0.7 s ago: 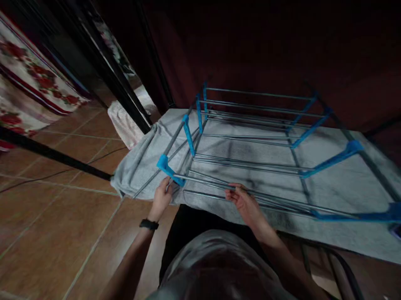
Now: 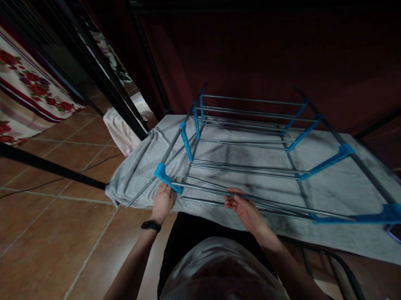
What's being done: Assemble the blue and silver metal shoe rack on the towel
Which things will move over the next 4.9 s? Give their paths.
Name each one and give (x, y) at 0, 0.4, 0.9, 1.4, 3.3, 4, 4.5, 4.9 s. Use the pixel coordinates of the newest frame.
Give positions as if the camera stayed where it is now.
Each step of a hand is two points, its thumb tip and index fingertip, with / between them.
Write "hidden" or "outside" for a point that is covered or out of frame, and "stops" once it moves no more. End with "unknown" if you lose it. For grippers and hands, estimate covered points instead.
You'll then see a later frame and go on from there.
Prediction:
left hand: (173, 190)/(176, 183) (174, 197)/(180, 192) (182, 197)/(180, 194) (181, 197)/(177, 190) (190, 198)/(188, 192) (182, 197)/(179, 193) (182, 195)/(184, 192) (182, 196)/(184, 192)
right hand: (235, 196)/(229, 191) (229, 211)/(222, 207) (227, 206)/(221, 203) (229, 207)/(221, 202) (234, 190)/(228, 185) (226, 203)/(219, 198) stops

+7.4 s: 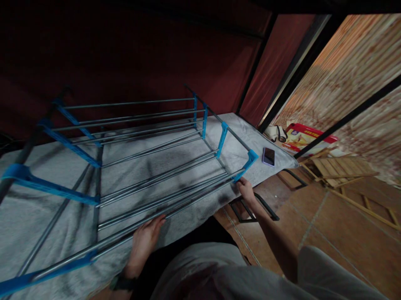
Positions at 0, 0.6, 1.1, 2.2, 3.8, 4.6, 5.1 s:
blue and silver metal shoe rack: (165, 165) (165, 167) (164, 166) (160, 167) (165, 170) (156, 170) (160, 168)
left hand: (163, 221)/(165, 217) (163, 224)/(165, 218) (162, 224)/(164, 219) (161, 223)/(163, 219) (88, 273)/(82, 260) (87, 269)/(76, 264) (86, 263)/(82, 262)

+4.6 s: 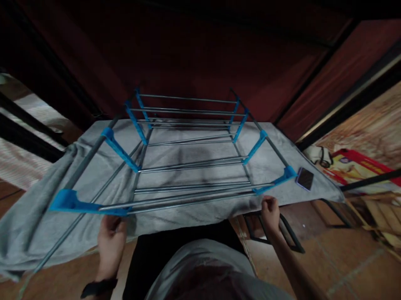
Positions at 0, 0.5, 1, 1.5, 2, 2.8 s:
silver metal rod: (194, 187) (194, 187) (197, 184) (201, 181) (203, 186) (204, 193)
left hand: (129, 218)/(122, 211) (130, 213)/(126, 211) (132, 210)/(128, 207) unknown
right hand: (262, 201)/(261, 198) (219, 186)/(215, 183) (214, 186)/(211, 184) (216, 184)/(210, 183) (223, 185)/(215, 182) (214, 199)/(209, 196)

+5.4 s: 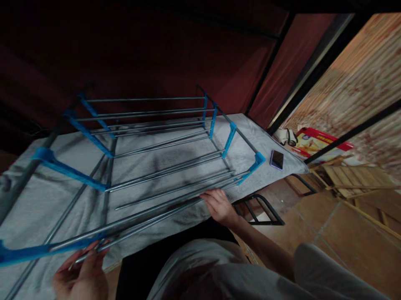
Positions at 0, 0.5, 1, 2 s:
left hand: (100, 246)/(87, 253) (95, 243)/(96, 252) (95, 244)/(100, 250) (86, 255)/(73, 243)
right hand: (209, 202)/(202, 197) (244, 188)/(254, 180) unknown

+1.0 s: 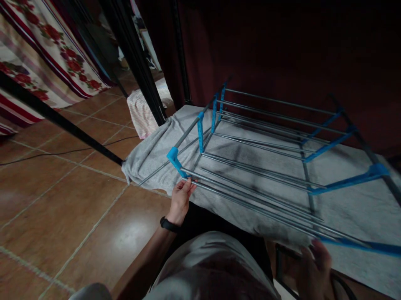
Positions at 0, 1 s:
left hand: (193, 179)/(190, 184) (186, 181)/(184, 170)

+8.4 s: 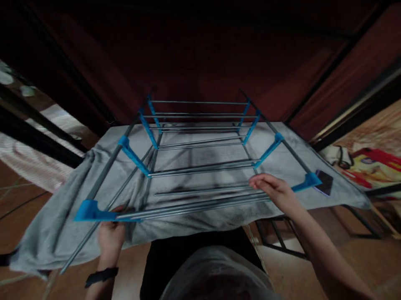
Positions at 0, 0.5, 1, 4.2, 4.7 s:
right hand: (255, 182)/(249, 185) (216, 187)/(214, 188) unknown

